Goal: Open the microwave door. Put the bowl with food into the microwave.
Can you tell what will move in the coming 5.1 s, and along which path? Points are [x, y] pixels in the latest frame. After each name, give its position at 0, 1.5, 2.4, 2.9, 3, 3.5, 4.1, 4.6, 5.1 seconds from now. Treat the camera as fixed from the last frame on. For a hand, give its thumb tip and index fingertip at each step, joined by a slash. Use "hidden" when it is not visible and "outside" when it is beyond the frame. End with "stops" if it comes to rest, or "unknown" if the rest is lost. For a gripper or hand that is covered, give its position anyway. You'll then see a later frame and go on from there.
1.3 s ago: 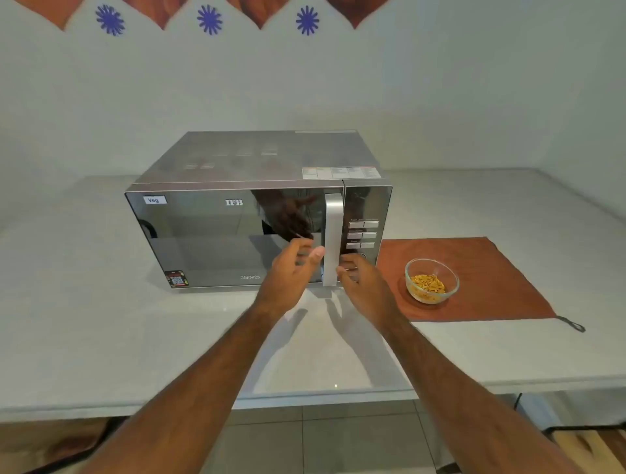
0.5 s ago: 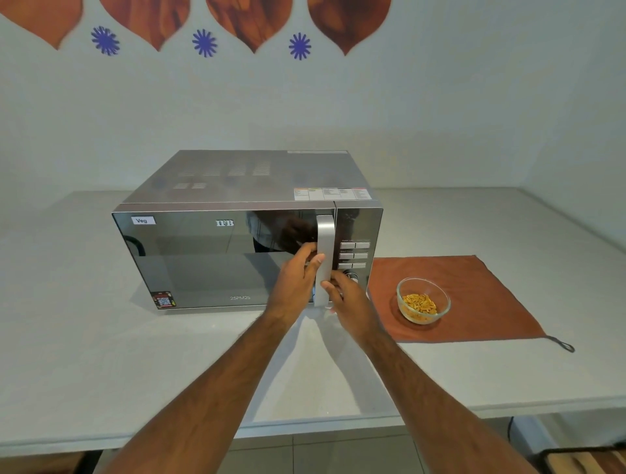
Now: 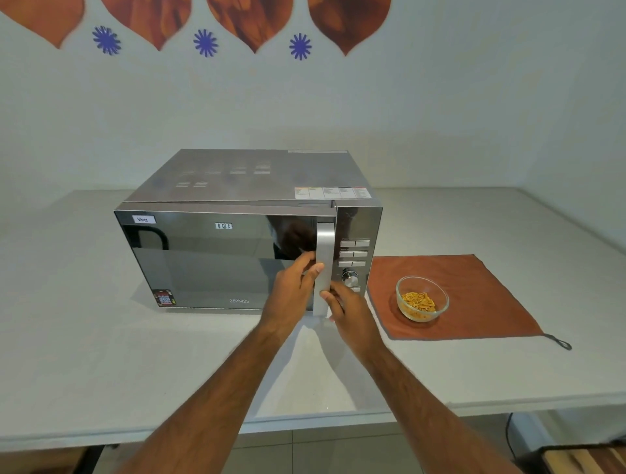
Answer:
silver microwave door: [231, 262] [208, 293] [133, 330] [87, 346] [79, 349] [92, 331] stops
left hand: [320, 266]/[317, 255] [249, 367]/[260, 354] outside/[72, 448] outside outside [39, 327]/[41, 288] [282, 343]/[267, 316] [286, 357]/[271, 332] [355, 313]/[354, 310]
right hand: [324, 294]/[322, 293] [328, 358]/[339, 327] [330, 359]/[340, 330] [330, 360]/[340, 330] [329, 360]/[339, 330] [330, 360]/[341, 329] [330, 359]/[341, 326] [337, 348]/[346, 323] [413, 296]/[413, 294]

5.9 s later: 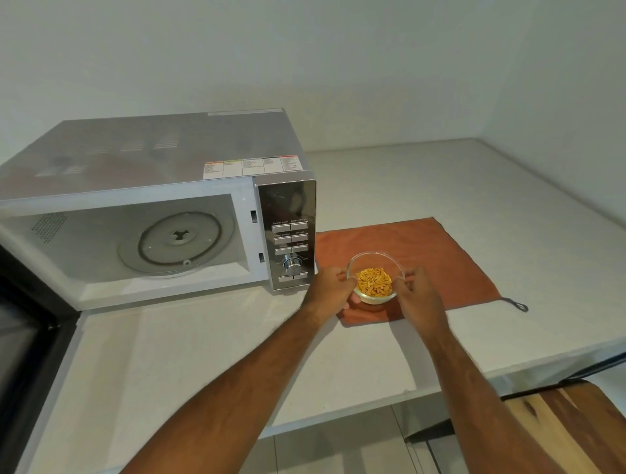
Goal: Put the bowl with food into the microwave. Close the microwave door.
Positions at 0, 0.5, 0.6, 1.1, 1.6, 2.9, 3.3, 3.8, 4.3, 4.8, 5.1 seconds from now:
glass bowl with yellow food: [375, 280] [359, 301] [349, 306] [252, 311] [176, 280] [174, 239] [173, 233] [165, 232] stops
left hand: [354, 278]/[353, 276] [341, 305]/[334, 301] [329, 308]/[322, 304] [228, 314]/[223, 315] [149, 285]/[145, 291] [146, 240]/[148, 242] [143, 227]/[155, 235] [143, 239]/[155, 243] [166, 297]/[164, 287] [220, 346]/[208, 323] [234, 364]/[220, 332]
right hand: [397, 276]/[401, 278] [376, 296]/[389, 300] [364, 300]/[378, 304] [276, 304]/[282, 304] [194, 275]/[206, 271] [191, 231]/[195, 233] [197, 223]/[190, 231] [199, 232]/[187, 236] [217, 276]/[210, 279] [265, 332]/[268, 313] [264, 364]/[287, 319]

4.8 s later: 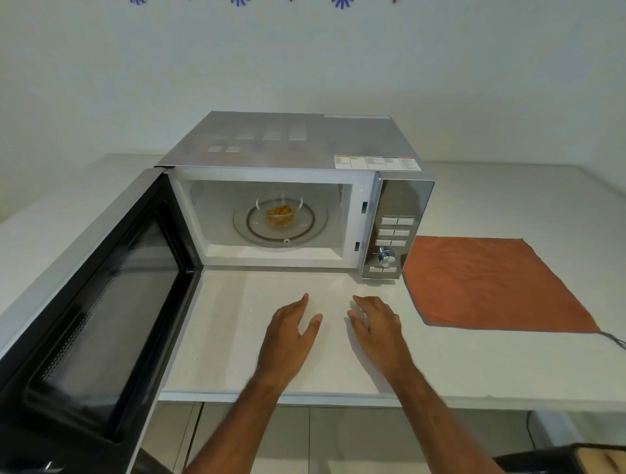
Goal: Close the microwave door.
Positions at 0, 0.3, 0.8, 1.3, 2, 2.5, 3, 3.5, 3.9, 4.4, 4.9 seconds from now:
silver microwave door: [110, 301] [110, 301] [110, 301] [110, 301] [133, 302] [153, 300] [203, 288] [228, 269] [245, 264] [260, 248] [264, 240]
left hand: [317, 314]/[304, 293] [326, 332]/[313, 304] [336, 320]/[322, 283] [259, 227]/[244, 199] outside/[4, 349] outside/[74, 357] [129, 343]/[185, 371] [253, 342]/[273, 349] [313, 312]/[326, 309] [354, 266]/[363, 268] [367, 237]/[370, 233]
right hand: [353, 312]/[355, 296] [350, 339]/[371, 305] [350, 341]/[370, 309] [351, 341]/[371, 310] [352, 341]/[371, 309] [351, 341]/[370, 310] [351, 341]/[370, 308] [350, 343]/[370, 309] [351, 340]/[370, 308] [368, 322]/[358, 320] [355, 290]/[352, 282]

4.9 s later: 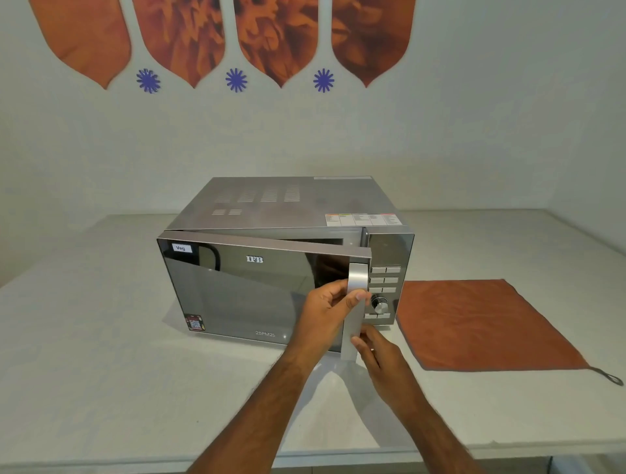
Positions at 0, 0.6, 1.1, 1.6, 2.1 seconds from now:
left hand: [360, 287]/[362, 282] [360, 271]/[357, 265] [361, 268]/[356, 262] [361, 264]/[357, 260] [358, 275]/[353, 260]
right hand: [352, 338]/[349, 330] [355, 318]/[353, 314] [355, 306]/[356, 307] [362, 319]/[358, 309] [358, 307]/[355, 305]

